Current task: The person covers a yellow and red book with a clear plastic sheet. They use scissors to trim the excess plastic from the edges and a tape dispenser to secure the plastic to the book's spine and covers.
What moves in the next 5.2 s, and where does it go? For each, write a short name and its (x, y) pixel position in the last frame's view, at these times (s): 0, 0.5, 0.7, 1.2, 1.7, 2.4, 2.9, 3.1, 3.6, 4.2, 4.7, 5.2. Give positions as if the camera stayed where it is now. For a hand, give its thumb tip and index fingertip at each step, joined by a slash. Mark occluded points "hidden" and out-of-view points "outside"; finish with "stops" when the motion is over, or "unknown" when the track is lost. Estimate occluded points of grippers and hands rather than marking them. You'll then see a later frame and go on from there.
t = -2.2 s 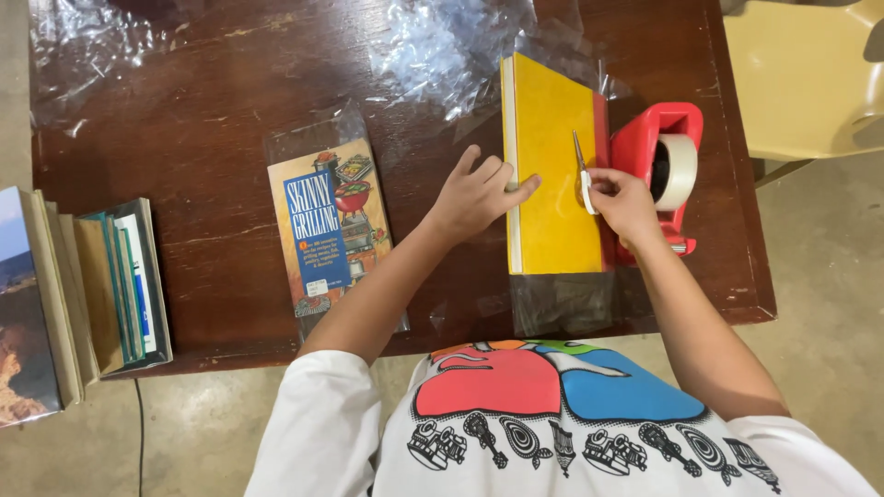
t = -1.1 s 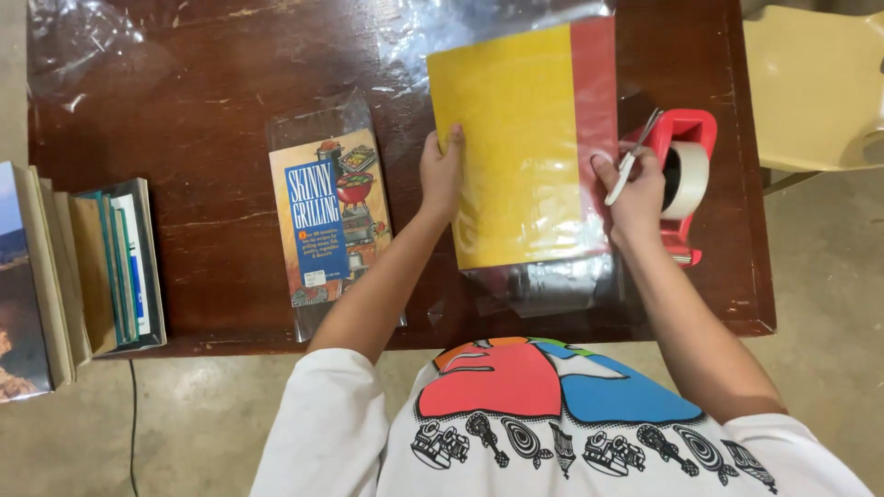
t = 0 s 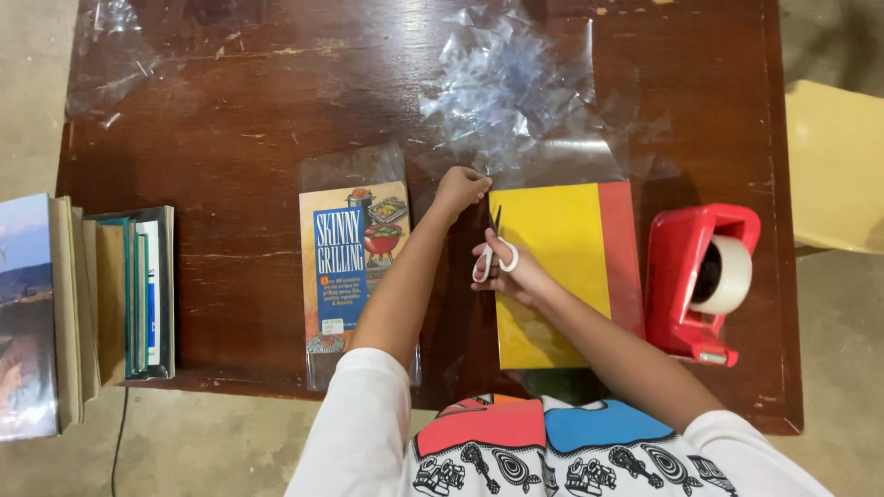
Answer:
yellow and red book in clear plastic cover: (566, 273) (566, 273) (566, 273) (566, 273) (566, 273) (566, 273) (566, 273) (566, 273) (566, 273) (579, 258) stops
white-handled scissors: (495, 246) (478, 215) (478, 211) (476, 211) (496, 195) (508, 196) (496, 218) (483, 224) (504, 243) (619, 229) (609, 253) (616, 261)
left hand: (487, 181)/(484, 184) (488, 189)/(481, 196) (488, 191)/(480, 195) (486, 188)/(482, 193) (484, 181)/(479, 187) (462, 160)/(462, 152) (512, 233)/(489, 214) (495, 236)/(484, 221) (512, 250)/(500, 237) (525, 237)/(501, 246) (521, 269)/(529, 230) (564, 239)/(565, 245)
right hand: (488, 226)/(474, 249) (482, 193)/(464, 219) (482, 188)/(462, 212) (472, 197)/(464, 211) (497, 169)/(486, 194) (497, 183)/(497, 204) (484, 232)/(500, 234) (482, 248)/(486, 237) (507, 270)/(507, 237) (612, 243)/(635, 226) (609, 272)/(612, 243) (600, 277)/(606, 256)

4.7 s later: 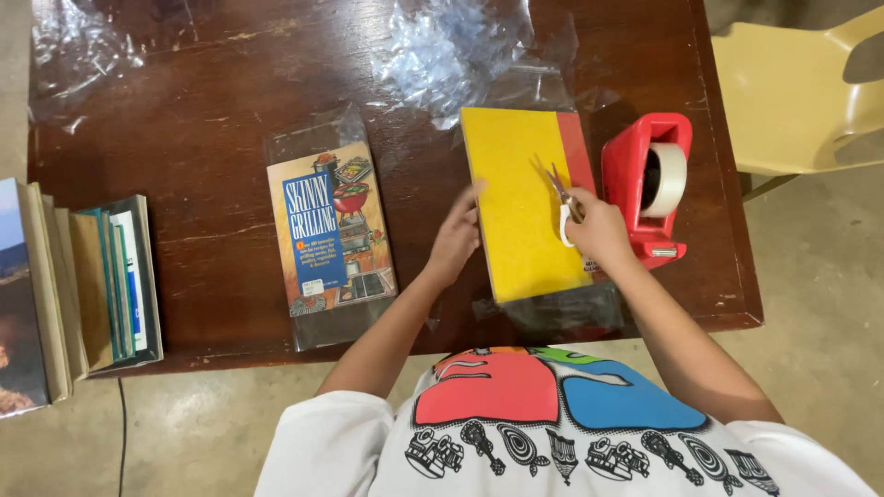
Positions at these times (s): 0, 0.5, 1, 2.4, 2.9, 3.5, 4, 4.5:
yellow and red book in clear plastic cover: (532, 202) (530, 196) (480, 128) (606, 177) (557, 209) (558, 209) (583, 205) (588, 204)
white-handled scissors: (565, 204) (569, 207) (741, 146) (625, 126) (659, 118) (707, 105) (690, 98) (676, 102)
left hand: (478, 227)/(481, 188) (509, 184)/(511, 191) (459, 134)/(431, 131) (587, 125)/(565, 149) (435, 218)/(436, 214) (551, 243)/(531, 198) (483, 224)/(448, 204) (490, 239)/(464, 212)
right hand: (567, 222)/(567, 195) (556, 225)/(559, 204) (694, 159)/(723, 119) (600, 156)/(614, 127) (644, 153)/(650, 122) (683, 126)/(729, 124) (673, 133)/(702, 90) (663, 127)/(695, 85)

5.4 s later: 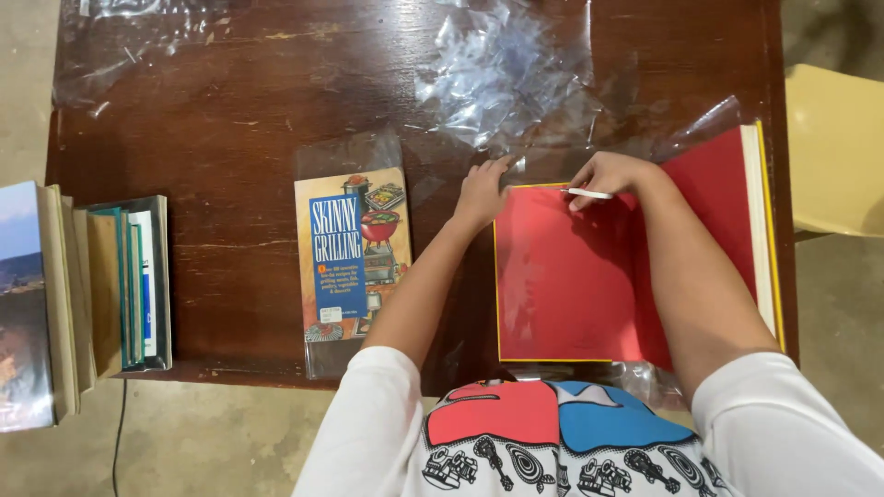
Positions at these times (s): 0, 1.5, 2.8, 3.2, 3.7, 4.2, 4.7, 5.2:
white-handled scissors: (573, 191) (529, 178) (572, 252) (576, 312) (573, 332) (565, 338) (560, 340) (538, 341)
left hand: (510, 191)/(510, 160) (520, 174)/(520, 169) (466, 166)/(469, 151) (537, 330)/(516, 277) (517, 318)/(527, 308) (522, 328)/(525, 325) (523, 332)/(528, 328) (522, 338)/(529, 335)
right hand: (573, 212)/(569, 193) (541, 195)/(536, 192) (566, 257)/(572, 243) (576, 318)/(577, 306) (575, 328)/(580, 316) (564, 335)/(572, 320) (562, 333)/(567, 324) (542, 333)/(544, 320)

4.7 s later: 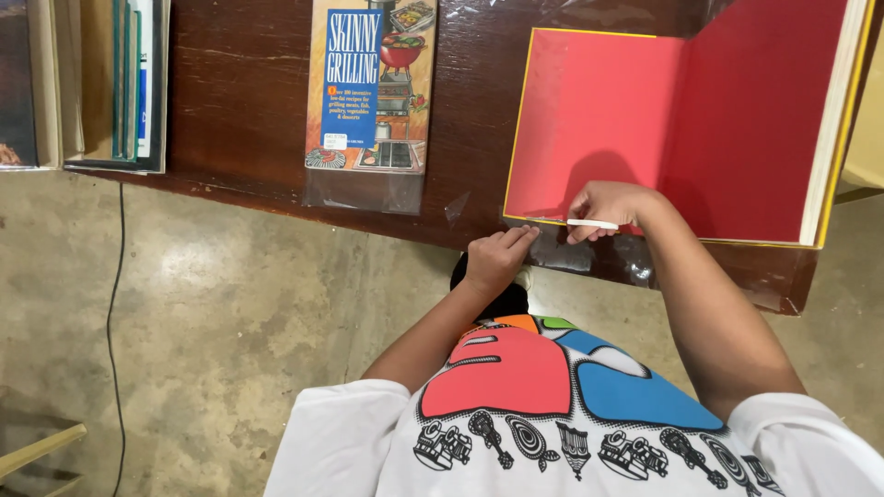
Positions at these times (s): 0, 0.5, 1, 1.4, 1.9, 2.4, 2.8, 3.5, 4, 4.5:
white-handled scissors: (573, 222) (549, 223) (512, 211) (496, 226) (563, 144) (677, 130) (683, 122) (487, 132) (475, 131) (475, 131)
left hand: (530, 234)/(535, 231) (529, 238)/(536, 236) (484, 226)/(479, 226) (484, 224)/(481, 223) (473, 135)/(477, 120) (522, 28)/(518, 26) (657, 176)/(654, 136) (470, 156)/(465, 125) (683, 171)/(674, 131) (768, 168)/(736, 62)
right hand: (570, 242)/(577, 234) (549, 242)/(552, 230) (541, 187)/(541, 194) (519, 201)/(525, 216) (584, 159)/(583, 139) (659, 172)/(668, 143) (642, 155)/(666, 156) (601, 178)/(601, 161) (691, 170)/(719, 130) (699, 244)/(734, 197)

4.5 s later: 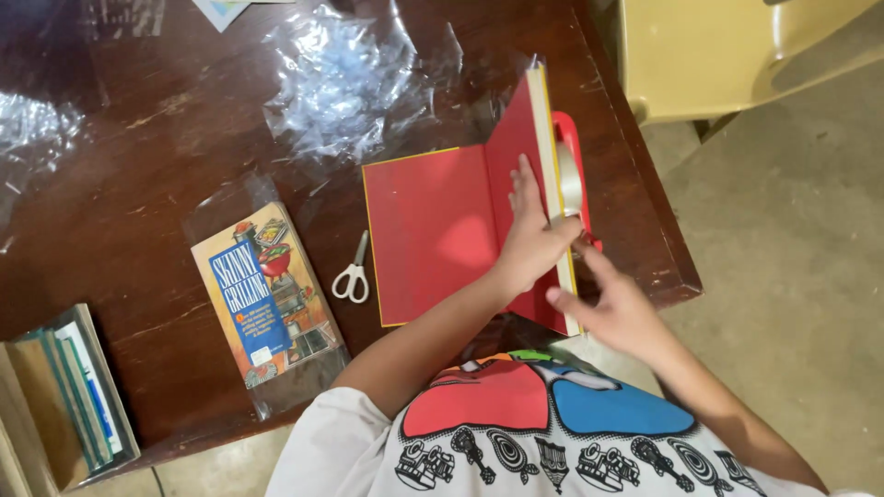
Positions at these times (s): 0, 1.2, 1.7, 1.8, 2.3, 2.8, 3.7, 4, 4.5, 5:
yellow and red book in clear plastic cover: (500, 221) (503, 209) (496, 216) (494, 219) (481, 207) (489, 231) stops
strip of clear tape: hidden (591, 272) (612, 277) (652, 294) (417, 100) hidden hidden hidden hidden (449, 198)
left hand: (576, 222)/(519, 153) (561, 200)/(502, 148) (573, 205)/(511, 151) (562, 196)/(526, 164) (583, 293)/(576, 230) (441, 235)/(427, 204) (417, 213)/(421, 193) (416, 210)/(419, 183) (418, 213)/(422, 189) (419, 214)/(422, 196)
right hand: (558, 299)/(573, 245) (596, 298)/(601, 300) (613, 298)/(615, 295) (670, 285)/(664, 297) (417, 114)/(406, 101) (447, 140)/(433, 118) (467, 190)/(446, 174) (475, 208)/(455, 190) (463, 206)/(455, 194) (450, 194)/(450, 199)

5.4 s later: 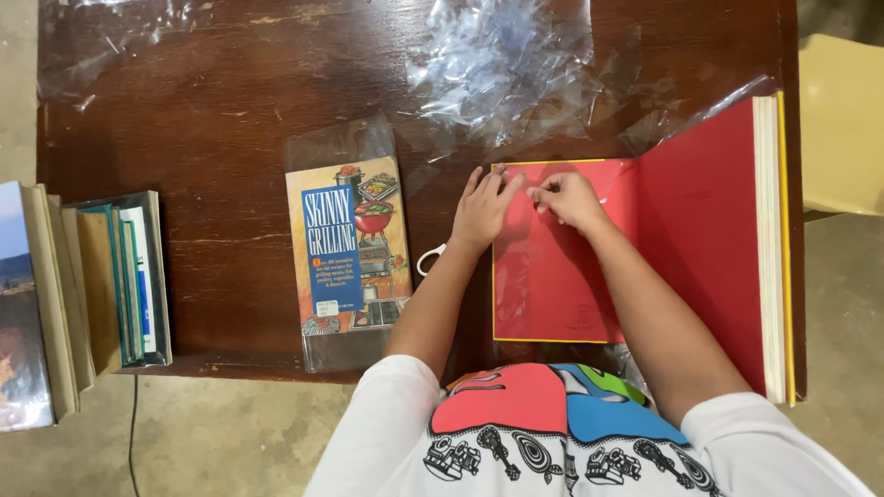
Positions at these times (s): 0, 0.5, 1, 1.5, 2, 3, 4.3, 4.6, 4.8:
yellow and red book in clear plastic cover: (639, 248) (639, 248) (639, 248) (639, 248) (655, 268) outside outside outside outside
strip of clear tape: hidden hidden hidden hidden hidden hidden (678, 318) (666, 325) (657, 332)
left hand: (505, 194)/(520, 173) (504, 191)/(520, 173) (503, 192)/(515, 169) (541, 217)/(542, 178) (586, 216)/(572, 173) (719, 293)/(667, 192) (738, 270)/(696, 167) stops
right hand: (535, 194)/(538, 198) (532, 193)/(538, 199) (544, 204)/(568, 218) (549, 222)/(569, 225) (559, 296)/(585, 289) (720, 285)/(711, 278) (670, 329)/(672, 328) (659, 317)/(657, 316) (655, 311)/(653, 310)

